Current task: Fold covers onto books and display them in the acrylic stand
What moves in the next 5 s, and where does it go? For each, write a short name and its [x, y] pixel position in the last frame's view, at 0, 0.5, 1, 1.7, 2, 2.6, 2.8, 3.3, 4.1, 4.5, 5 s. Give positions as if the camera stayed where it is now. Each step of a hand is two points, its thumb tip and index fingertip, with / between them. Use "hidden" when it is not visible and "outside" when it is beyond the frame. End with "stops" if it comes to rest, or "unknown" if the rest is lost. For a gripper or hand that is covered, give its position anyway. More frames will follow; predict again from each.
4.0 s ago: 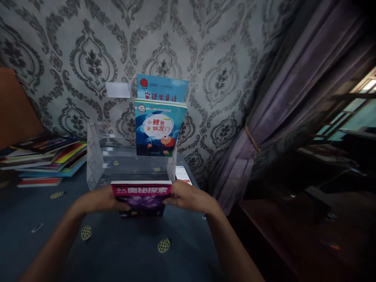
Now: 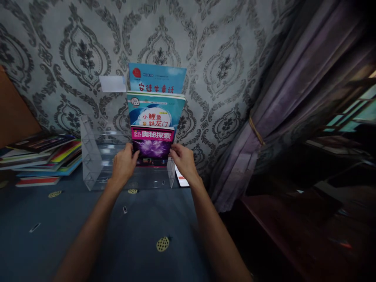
magenta book with purple burst cover: [152, 146] [156, 146] [156, 147] [156, 148] [156, 149] [157, 148] [157, 147] [157, 147] [157, 147] [156, 152] [158, 155]
left hand: [137, 151]/[134, 151] [138, 153]/[138, 150] [139, 153]/[138, 150] [138, 151]/[137, 146] stops
right hand: [170, 150]/[167, 148] [179, 144]/[175, 143] [180, 143]/[177, 141] [178, 144]/[176, 146] [178, 143]/[177, 144] [176, 144]/[174, 140] [177, 144]/[175, 140] [176, 144]/[176, 139] [159, 157]/[156, 151] [155, 159]/[152, 156] [154, 162]/[150, 160]

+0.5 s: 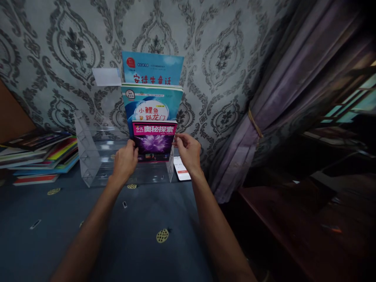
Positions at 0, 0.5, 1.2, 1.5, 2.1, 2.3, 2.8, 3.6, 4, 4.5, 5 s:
magenta book with purple burst cover: [154, 141] [153, 141] [154, 143] [154, 143] [154, 142] [154, 142] [154, 141] [154, 142] [154, 146] stops
left hand: [136, 148]/[136, 146] [137, 148]/[135, 146] [136, 147]/[134, 141] [136, 147]/[134, 141] [137, 149]/[136, 139] [136, 148]/[135, 139] [135, 148]/[135, 137] [135, 145]/[136, 138] [132, 143]/[135, 140] [131, 141]/[136, 139] [47, 142]/[41, 134]
right hand: [177, 138]/[173, 137] [178, 137]/[175, 135] [176, 138]/[174, 140] [176, 137]/[175, 138] [174, 138]/[172, 134] [175, 139]/[173, 134] [174, 138]/[174, 133] [157, 151]/[154, 146] [153, 154]/[150, 151] [152, 156]/[148, 155] [147, 166]/[144, 164]

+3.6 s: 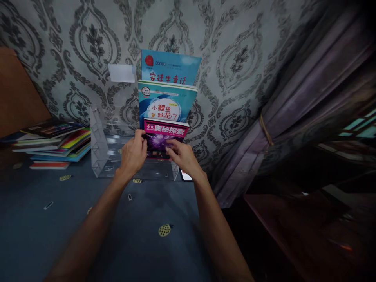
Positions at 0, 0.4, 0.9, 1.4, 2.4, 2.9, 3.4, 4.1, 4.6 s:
dark blue military and sports book: [53, 128] [53, 128] [53, 128] [48, 127] [36, 152] [36, 193] [87, 217] [128, 220] [151, 226]
left hand: [145, 141]/[146, 134] [143, 138]/[145, 135] [144, 136]/[148, 134] [63, 131]/[59, 123] [36, 173]/[47, 158] [35, 209]/[49, 198] [106, 244]/[118, 225] [102, 225]/[105, 211] [136, 218]/[139, 207]
right hand: [166, 148]/[163, 143] [162, 150]/[158, 148] [161, 153]/[157, 151] [155, 162]/[151, 160] [149, 169]/[145, 164] [148, 172]/[144, 166] [145, 179]/[141, 173] [141, 213]/[136, 203] [144, 217]/[139, 206]

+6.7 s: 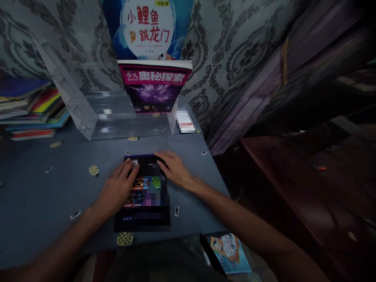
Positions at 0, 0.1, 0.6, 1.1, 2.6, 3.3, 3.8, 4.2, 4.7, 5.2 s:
dark blue military and sports book: [143, 192] [141, 192] [135, 193] [132, 189] [127, 181] [129, 185] [129, 185] [128, 185] [119, 180] [114, 182]
left hand: [125, 181]/[139, 166] [125, 179]/[139, 165] [157, 179]/[152, 175] [158, 182]/[154, 178] [149, 184]/[152, 173] [155, 181]/[152, 174] [154, 181]/[152, 175] [155, 183]/[152, 175] [138, 200]/[134, 179] [111, 228]/[115, 199]
right hand: [157, 161]/[150, 154] [159, 158]/[152, 154] [165, 148]/[160, 152] [164, 147]/[162, 154] [163, 151]/[162, 159] [161, 154]/[155, 159] [158, 160]/[155, 167] [155, 172]/[160, 179] [155, 171]/[153, 174] [148, 166]/[139, 161]

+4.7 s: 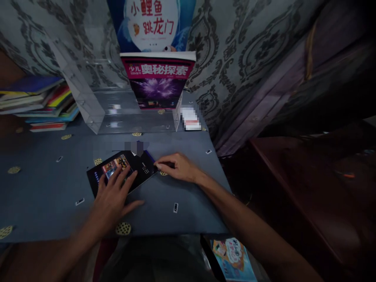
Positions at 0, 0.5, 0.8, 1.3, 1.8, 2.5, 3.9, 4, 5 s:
dark blue military and sports book: [121, 172] [116, 174] [117, 171] [119, 171] [118, 171] [119, 171] [124, 168] [126, 168] [139, 169]
left hand: [138, 193]/[135, 173] [112, 217]/[116, 190] [123, 215]/[130, 195] [137, 196]/[137, 185] [134, 194]/[137, 185] [123, 187]/[126, 177] [110, 168]/[113, 154] [114, 167]/[115, 154] [124, 166]/[132, 162]
right hand: [156, 166]/[153, 169] [149, 161]/[141, 155] [141, 153]/[135, 148] [139, 157]/[134, 150] [141, 172]/[134, 170] [141, 188]/[134, 189] [141, 168]/[144, 157] [141, 168]/[146, 159] [163, 164]/[149, 165]

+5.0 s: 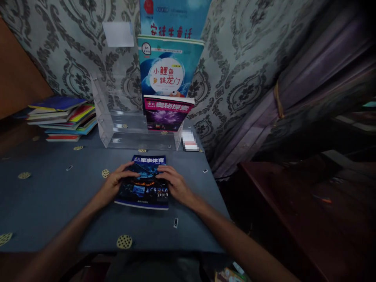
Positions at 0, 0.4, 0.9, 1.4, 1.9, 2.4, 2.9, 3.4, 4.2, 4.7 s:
dark blue military and sports book: [145, 182] [146, 183] [146, 183] [145, 184] [144, 183] [146, 183] [143, 184] [144, 187] [149, 182] [154, 170]
left hand: [132, 178]/[139, 175] [123, 181]/[139, 176] [135, 185]/[138, 172] [147, 176]/[152, 169] [160, 170]/[165, 165] [160, 170]/[165, 165] [152, 167]/[156, 162] [138, 157]/[136, 151] [139, 159]/[141, 157] [141, 150]/[143, 147]
right hand: [165, 179]/[154, 178] [165, 184]/[152, 181] [159, 168]/[154, 161] [169, 161]/[161, 157] [169, 167]/[162, 163] [164, 207]/[155, 204] [156, 196]/[152, 186] [157, 181]/[156, 168] [164, 171]/[165, 163] [172, 162]/[169, 164]

